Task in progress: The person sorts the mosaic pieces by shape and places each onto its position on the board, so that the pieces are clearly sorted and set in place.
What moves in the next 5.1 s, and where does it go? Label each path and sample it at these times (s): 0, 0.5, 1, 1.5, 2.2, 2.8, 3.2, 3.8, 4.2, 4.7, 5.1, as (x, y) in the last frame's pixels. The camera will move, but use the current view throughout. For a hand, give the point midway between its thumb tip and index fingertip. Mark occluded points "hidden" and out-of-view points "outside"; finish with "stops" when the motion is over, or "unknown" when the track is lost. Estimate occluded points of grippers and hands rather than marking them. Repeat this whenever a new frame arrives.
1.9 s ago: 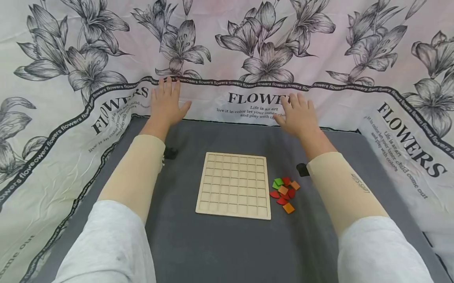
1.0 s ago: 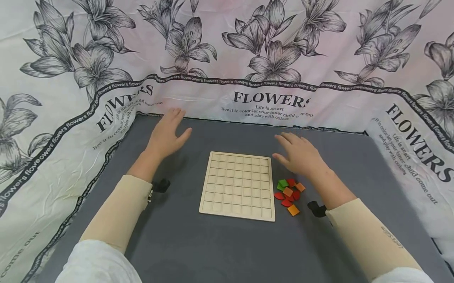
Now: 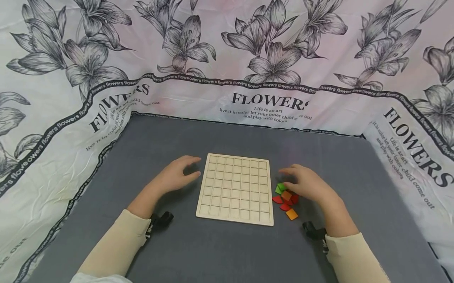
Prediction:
green square tile: (282, 186) (282, 186) (282, 185) (273, 176) (236, 172) (221, 172) stops
left hand: (204, 166) (209, 178) stops
right hand: (284, 178) (285, 185) (286, 185) (276, 178) (240, 174) (225, 174) (223, 176) (223, 176) (224, 175) (236, 173) (252, 175)

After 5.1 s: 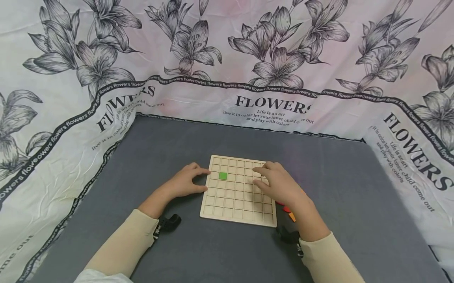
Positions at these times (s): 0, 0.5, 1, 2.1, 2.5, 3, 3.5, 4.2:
salmon square tile: (288, 198) (288, 198) (288, 198) (287, 188) (278, 180) (265, 174) (250, 171) (233, 174)
right hand: (256, 176) (276, 178) (289, 191) (292, 190) (284, 182) (270, 176) (256, 172) (238, 174)

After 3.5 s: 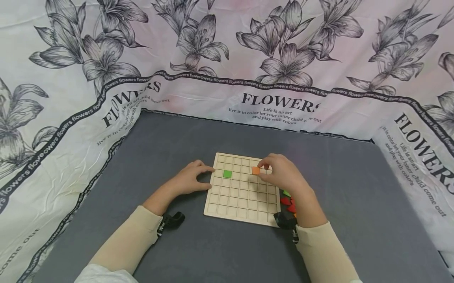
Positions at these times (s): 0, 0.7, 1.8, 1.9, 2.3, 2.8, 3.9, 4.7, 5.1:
salmon square tile: (256, 171) (238, 173) stops
salmon square tile: (307, 193) (307, 193) (307, 193) (307, 193) (307, 193) hidden (307, 191) (307, 173) (291, 168)
right hand: (262, 172) (243, 173) (241, 176) (244, 175) (259, 175) (284, 171) (310, 193) (307, 175) (293, 168)

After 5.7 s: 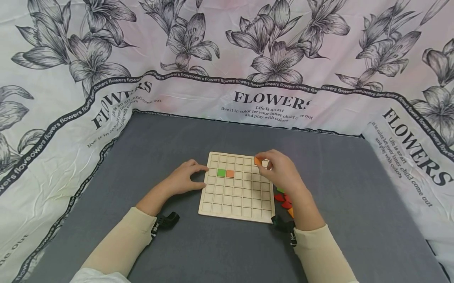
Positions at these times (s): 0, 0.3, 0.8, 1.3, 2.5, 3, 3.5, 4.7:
salmon square tile: (258, 161) (247, 167) (240, 175) stops
green square tile: (280, 189) (280, 189) (280, 189) (280, 189) (280, 189) (280, 189) (282, 188) (285, 168)
right hand: (260, 163) (251, 167) (242, 174) (241, 174) (256, 164) (281, 172) (286, 188) (289, 170)

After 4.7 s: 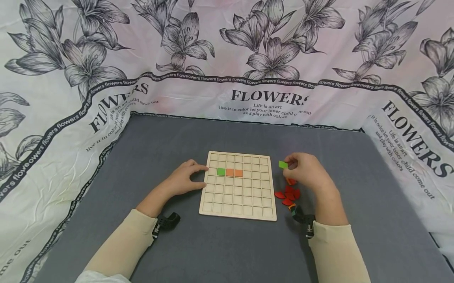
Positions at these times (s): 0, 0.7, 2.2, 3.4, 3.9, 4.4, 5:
green square tile: (283, 165) (260, 162) (247, 174) stops
red mosaic piece: (292, 182) (292, 182) (292, 182) (292, 182) (291, 178) (298, 175) (300, 177)
right hand: (288, 167) (264, 164) (251, 174) (277, 166) (291, 180) (299, 178) (294, 179)

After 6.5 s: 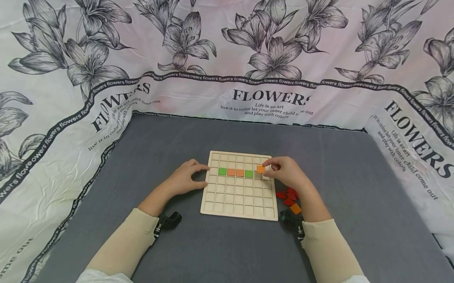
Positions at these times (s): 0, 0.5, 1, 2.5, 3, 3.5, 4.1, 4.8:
orange square tile: (296, 209) (296, 209) (296, 209) (296, 209) (295, 208) (300, 196) (283, 176) (266, 175)
right hand: (266, 170) (264, 175) (263, 173) (303, 206) (300, 212) (304, 198) (289, 177) (271, 174)

